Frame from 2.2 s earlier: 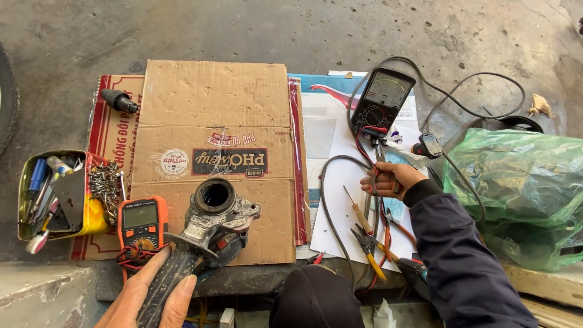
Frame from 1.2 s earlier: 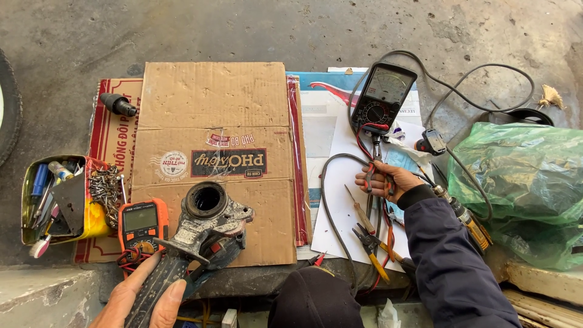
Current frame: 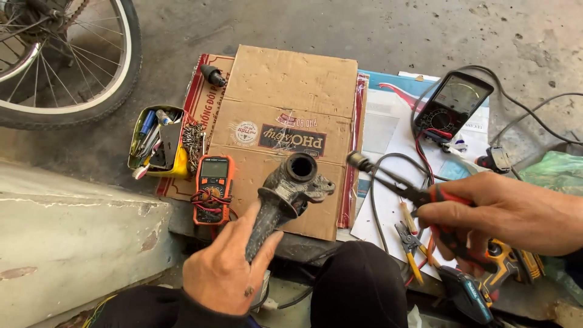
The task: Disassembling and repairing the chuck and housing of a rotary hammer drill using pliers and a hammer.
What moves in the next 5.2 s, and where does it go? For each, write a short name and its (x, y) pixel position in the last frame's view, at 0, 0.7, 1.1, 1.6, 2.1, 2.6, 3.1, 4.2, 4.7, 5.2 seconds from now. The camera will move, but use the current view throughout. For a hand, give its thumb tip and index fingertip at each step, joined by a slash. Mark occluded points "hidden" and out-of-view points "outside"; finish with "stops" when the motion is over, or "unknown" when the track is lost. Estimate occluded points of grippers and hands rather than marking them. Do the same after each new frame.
rotary hammer drill: (286, 194) (290, 234) (286, 235) (285, 240) (303, 249) (311, 250) (312, 250) (310, 245) stops
red-handled needle-nose pliers: (428, 198) (395, 238) (374, 231) (358, 234) (437, 231) (393, 256) (370, 243) (357, 239) (365, 247) (366, 247)
cylindrical steel striker pin: (359, 162) (321, 221) (320, 227) hidden hidden hidden hidden hidden hidden hidden
left hand: (273, 237)/(254, 202) (288, 292)/(271, 254) (288, 297)/(272, 260) (287, 300)/(274, 260) (280, 301)/(271, 261) (286, 304)/(278, 264) stops
right hand: (426, 215)/(451, 246) (395, 254)/(425, 277) (381, 244)/(417, 255) (363, 243)/(395, 255) (445, 257)/(442, 246) (411, 273)/(397, 254) (384, 246)/(409, 260) (376, 243)/(395, 254) (391, 256)/(404, 263) (390, 258)/(406, 265)

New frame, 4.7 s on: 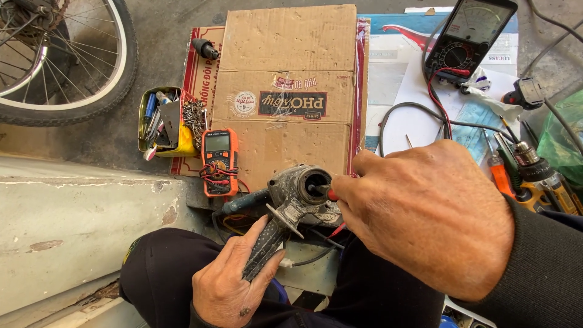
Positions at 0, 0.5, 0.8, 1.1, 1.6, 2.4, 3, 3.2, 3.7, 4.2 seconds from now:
rotary hammer drill: (293, 200) (295, 200) (294, 199) (294, 204) (295, 210) (292, 210) (294, 209) (293, 210) (287, 199) (275, 194)
red-handled needle-nose pliers: (330, 193) (331, 193) (321, 188) (334, 193) (356, 200) (324, 198) (329, 201) (401, 164) (405, 193) (478, 147)
left hand: (277, 258)/(261, 220) (277, 256)/(262, 219) (277, 257)/(261, 219) (277, 257)/(263, 220) (276, 265)/(262, 230) (278, 264)/(263, 227) (277, 265)/(263, 229) (275, 264)/(260, 229) (265, 257)/(252, 216) (251, 241)/(239, 203)
right hand: (355, 200)/(370, 206) (355, 201)/(372, 207) (347, 208)/(366, 212) (347, 201)/(366, 213) (372, 208)/(394, 216) (341, 204)/(370, 218) (346, 206)/(374, 219) (418, 179)/(413, 171) (415, 199)/(409, 196) (465, 161)/(461, 151)

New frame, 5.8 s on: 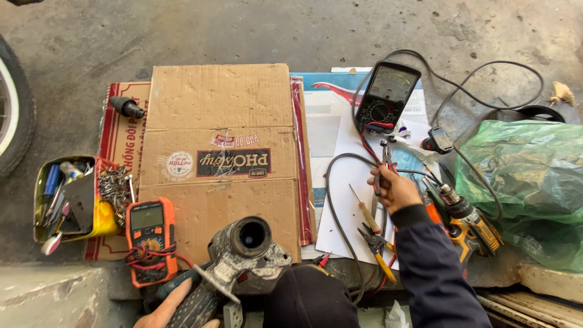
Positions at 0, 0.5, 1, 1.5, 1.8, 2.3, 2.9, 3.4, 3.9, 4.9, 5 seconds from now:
rotary hammer drill: (235, 260) (244, 274) (256, 292) (260, 298) (259, 295) (263, 296) (263, 295) (263, 298) stops
red-handled needle-nose pliers: (386, 167) (370, 228) (378, 257) (372, 278) (354, 263) (359, 289) (335, 294) (338, 270) (317, 284) (334, 285) (326, 284)
small steel bushing: (384, 142) (349, 198) (349, 231) (312, 274) (298, 275) (309, 296) (305, 303) (299, 290) hidden hidden hidden
left hand: outside/(195, 277) outside/(201, 306) outside/(214, 327) outside outside outside stops
right hand: (386, 166)/(375, 171) (365, 245)/(359, 237) (374, 277)/(373, 263) (395, 297)/(374, 258) (401, 275)/(362, 233) (404, 290)/(372, 262) (388, 276)/(351, 246) (399, 259)/(359, 227) (353, 270)/(354, 248) (402, 298)/(350, 245) (384, 290)/(363, 257)

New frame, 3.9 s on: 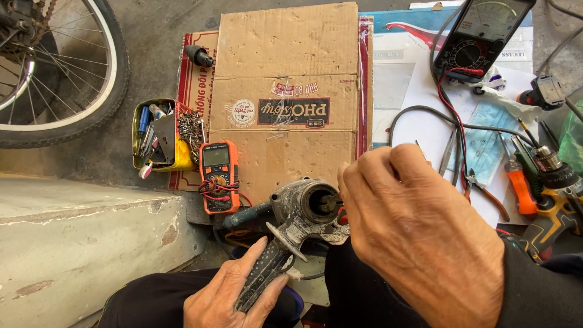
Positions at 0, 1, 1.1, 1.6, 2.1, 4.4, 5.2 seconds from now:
rotary hammer drill: (296, 220) (296, 224) (295, 224) (293, 223) (294, 224) (290, 202) (296, 223)
red-handled needle-nose pliers: (340, 208) (362, 218) (353, 214) (335, 210) (335, 211) (485, 138) (390, 199)
small black ring: (477, 90) (477, 90) (477, 90) (477, 90) (477, 90) (486, 91) (323, 198)
left hand: (282, 284)/(261, 243) (279, 286)/(261, 245) (280, 285)/(260, 245) (280, 284)/(261, 243) (282, 284)/(260, 245) (268, 254)/(252, 214) (283, 275)/(260, 237)
right hand: (378, 198)/(384, 179) (435, 240)/(385, 182) (414, 227)/(396, 193) (370, 221)/(396, 213) (379, 215)/(407, 214) (482, 150)/(471, 162) (419, 215)/(415, 176)

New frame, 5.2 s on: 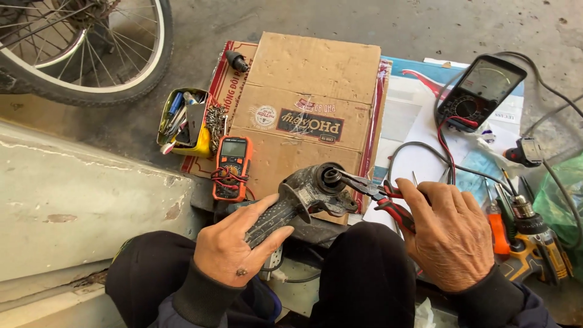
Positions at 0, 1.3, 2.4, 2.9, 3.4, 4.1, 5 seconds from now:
rotary hammer drill: (305, 193) (311, 208) stops
red-handled needle-nose pliers: (381, 196) (411, 220) (369, 199) (371, 196) (385, 195) (379, 193) (375, 191)
left hand: (285, 234)/(274, 197) (287, 260)/(277, 221) stops
right hand: (402, 214)/(404, 179) (432, 259)/(417, 222) (399, 224)/(405, 206) (398, 212)/(400, 190) (428, 219)/(405, 169) (416, 217)/(396, 167) (406, 215)/(397, 170)

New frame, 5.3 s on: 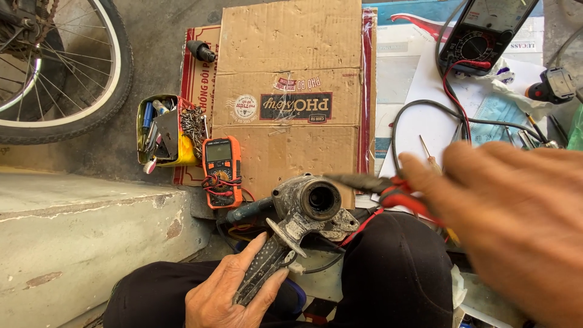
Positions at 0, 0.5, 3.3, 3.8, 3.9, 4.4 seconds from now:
rotary hammer drill: (296, 219) (293, 223) hidden hidden hidden (286, 171)
red-handled needle-nose pliers: (390, 190) (450, 161) (455, 149) stops
black drill chuck: (201, 52) hidden (218, 60) (220, 64) (221, 62) (217, 103)
left hand: (282, 278)/(262, 236) (280, 277)/(258, 240) (206, 46)/(195, 60) (206, 47)/(204, 60) (212, 39)/(212, 52) (175, 107)/(204, 103)
right hand: (439, 205)/(414, 154) (456, 189)/(452, 181) unknown

